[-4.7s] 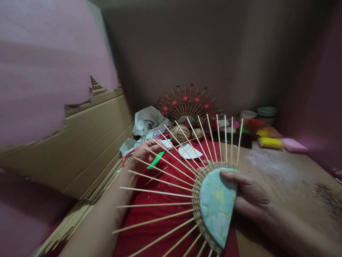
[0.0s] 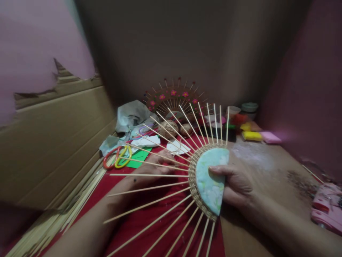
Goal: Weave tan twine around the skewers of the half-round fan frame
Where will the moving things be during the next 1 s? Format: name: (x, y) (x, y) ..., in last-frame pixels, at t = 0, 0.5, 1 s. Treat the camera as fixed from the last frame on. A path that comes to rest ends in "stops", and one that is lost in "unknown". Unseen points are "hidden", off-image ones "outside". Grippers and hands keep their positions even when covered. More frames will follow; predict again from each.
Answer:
tan twine strand: hidden (170, 153) (163, 151)

